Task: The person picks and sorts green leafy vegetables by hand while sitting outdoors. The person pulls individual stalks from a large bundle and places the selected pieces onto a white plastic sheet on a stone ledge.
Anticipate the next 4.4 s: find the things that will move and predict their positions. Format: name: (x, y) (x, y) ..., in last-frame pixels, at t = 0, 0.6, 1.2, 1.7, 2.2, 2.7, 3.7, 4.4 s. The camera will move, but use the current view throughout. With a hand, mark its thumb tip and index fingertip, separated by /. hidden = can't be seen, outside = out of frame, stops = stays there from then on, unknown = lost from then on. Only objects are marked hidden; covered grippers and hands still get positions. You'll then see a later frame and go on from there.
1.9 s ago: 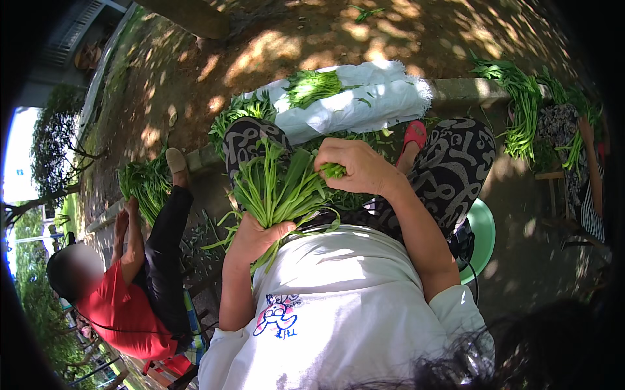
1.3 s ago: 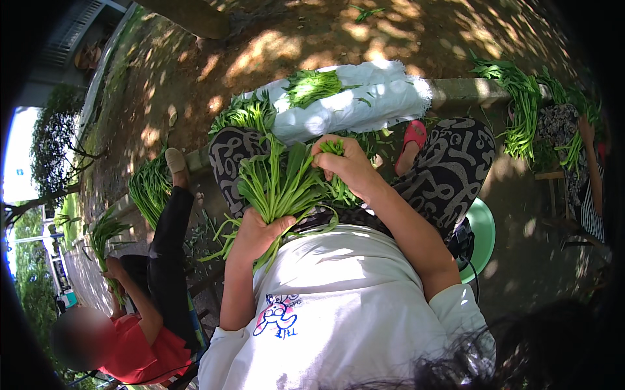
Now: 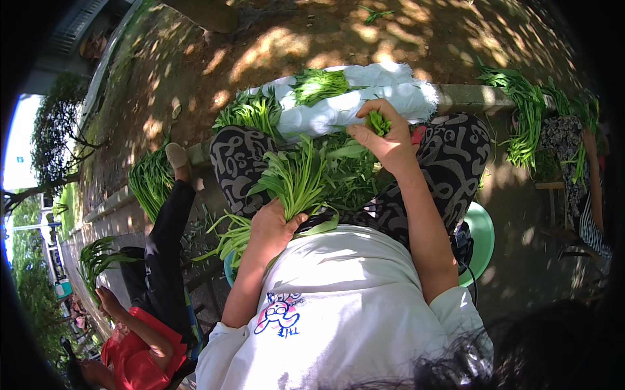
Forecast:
small bunch of short leafy green tips: (375, 129) (330, 187) (322, 197) (344, 166) (339, 171) (318, 194) (324, 175) (313, 199)
left hand: (302, 217)/(298, 202) (302, 214)/(297, 201) (306, 212)/(303, 189) (294, 205)/(295, 190) (288, 210)/(290, 191) (296, 213)/(295, 192) (293, 208)/(289, 185) (304, 213)/(304, 196)
right hand: (353, 127)/(357, 121) (327, 193)/(316, 182) (318, 206)/(314, 193) (325, 153)/(321, 154) (316, 176)/(325, 168) (314, 192)/(309, 184) (314, 183)/(311, 179) (305, 201)/(295, 193)

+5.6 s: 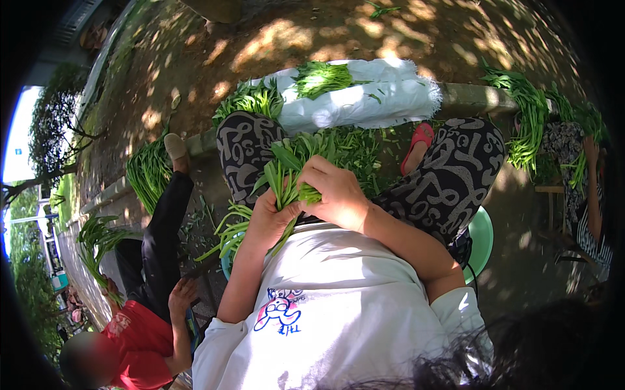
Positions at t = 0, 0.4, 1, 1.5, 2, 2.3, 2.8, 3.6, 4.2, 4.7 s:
large bundle of long leafy green stalks: (281, 191) (283, 191) (286, 188) (290, 184) (289, 185) (288, 186) (289, 189) (290, 188) (295, 188) (292, 192)
small bunch of short leafy green tips: (311, 190) (317, 178) (318, 180) (394, 120) (313, 187) (312, 191) (316, 199) (314, 190) (341, 153) (309, 190)
right hand: (305, 199)/(305, 187) (303, 187)/(301, 183) (308, 188)/(306, 178) (372, 113)/(373, 105) (316, 182)/(306, 178) (314, 187)/(309, 182) (323, 203)/(312, 192) (316, 199)/(312, 187) (325, 157)/(321, 144) (310, 189)/(302, 179)

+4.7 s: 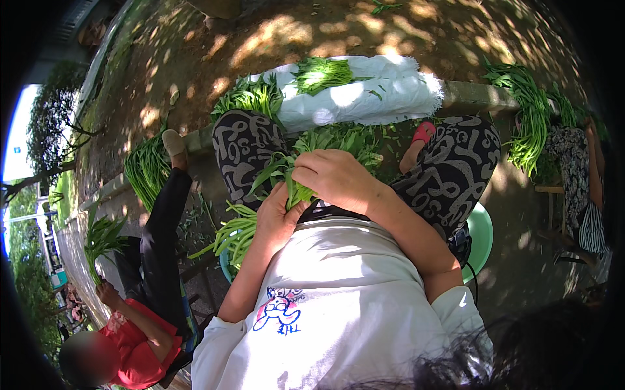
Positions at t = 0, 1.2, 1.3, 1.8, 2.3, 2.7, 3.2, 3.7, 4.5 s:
large bundle of long leafy green stalks: (292, 189) (288, 187) (287, 187) (287, 188) (289, 190) (285, 195) (286, 196) (282, 198) (278, 200)
small bunch of short leafy green tips: (309, 187) (331, 172) (322, 177) (320, 181) (321, 178) (314, 190) (316, 182) (308, 182) (318, 170)
left hand: (307, 201)/(303, 188) (293, 188)/(295, 175) (290, 188)/(295, 178) (300, 193)/(298, 179) (288, 188)/(294, 184) (284, 185)/(293, 187) (278, 187)/(285, 183) (277, 187)/(290, 187) (284, 187)/(294, 191)
right hand: (310, 186)/(302, 176) (319, 179)/(316, 170) (314, 182)/(307, 171) (324, 188)/(311, 176) (327, 183)/(313, 171) (319, 191)/(301, 181) (322, 188)/(309, 175) (310, 180)/(296, 167) (303, 192)/(297, 181)

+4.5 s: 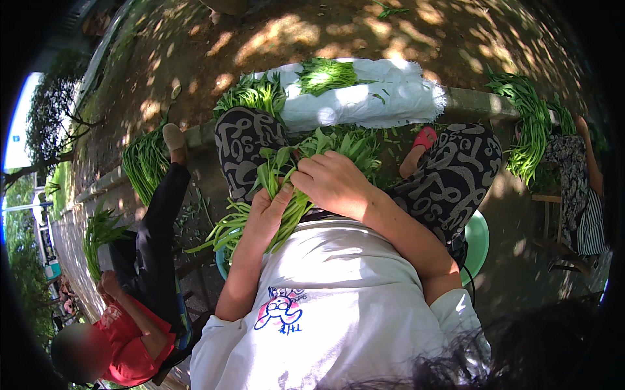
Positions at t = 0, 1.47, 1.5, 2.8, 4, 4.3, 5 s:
large bundle of long leafy green stalks: (281, 199) (284, 191) (287, 192) (272, 142) (263, 165) (264, 164) (271, 168)
small bunch of short leafy green tips: (322, 171) (391, 129) (392, 129) (369, 81) (328, 81) (324, 73) (324, 73)
left hand: (288, 186)/(297, 190) (320, 202)/(295, 169) (318, 205)/(293, 169) (249, 187)/(245, 166) (241, 199)/(231, 184) (242, 198)/(231, 184) (246, 206)/(239, 186)
right hand: (307, 192)/(301, 181) (380, 109)/(375, 106) (380, 110)/(376, 106) (380, 61)/(383, 63) (338, 84)/(350, 82) (341, 87)/(349, 81) (325, 97)/(329, 98)

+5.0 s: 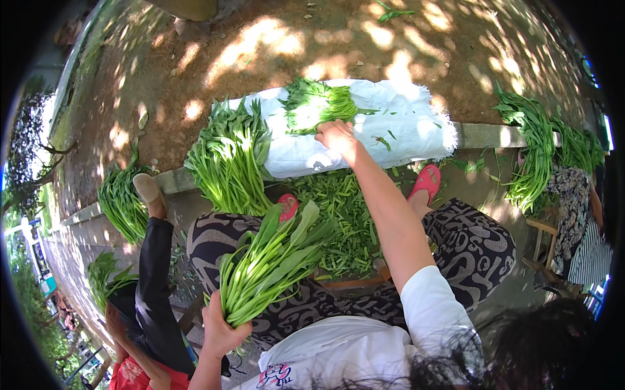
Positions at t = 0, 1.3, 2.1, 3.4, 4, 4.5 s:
large bundle of long leafy green stalks: (266, 267) (346, 213) (286, 207) (338, 163) (357, 173) (323, 166)
small bunch of long green stalks: hidden hidden hidden (441, 154) (416, 176) (476, 163)
left hand: (247, 316)/(235, 295) (350, 238)/(342, 193) (310, 214)/(314, 186) (360, 180)/(355, 154) (377, 191)/(375, 163) (349, 166)/(343, 144)
right hand: (318, 137)/(322, 135) (351, 217)/(340, 188) (318, 229)/(322, 207) (445, 158)/(436, 148) (403, 185)/(397, 177) (473, 148)/(460, 138)

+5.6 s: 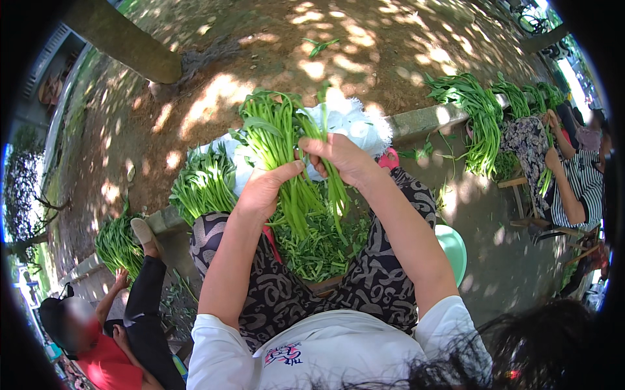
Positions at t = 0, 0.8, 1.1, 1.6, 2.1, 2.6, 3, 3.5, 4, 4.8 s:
large bundle of long leafy green stalks: (278, 158) (274, 158) (271, 159) (264, 164) (274, 161) (252, 164) (272, 156) (261, 161) (273, 163) (256, 153)
small bunch of long green stalks: (323, 156) (319, 148) (321, 147) (356, 133) (321, 147) (393, 114) (309, 141) (336, 142) (339, 137) (342, 132)
left hand: (302, 164)/(300, 151) (290, 152)/(290, 142) (287, 148)/(291, 141) (273, 144)/(279, 142) (288, 154)/(293, 143) (254, 146)/(255, 142) (284, 151)/(278, 137) (272, 149)/(272, 141) (281, 153)/(283, 142) (275, 154)/(273, 144)
right hand: (304, 144)/(307, 152) (303, 153)/(302, 145) (303, 159)/(301, 148) (338, 122)/(334, 119) (303, 155)/(303, 152) (385, 96)/(383, 92) (293, 163)/(292, 147) (323, 132)/(321, 131) (321, 133)/(322, 129) (333, 123)/(327, 121)

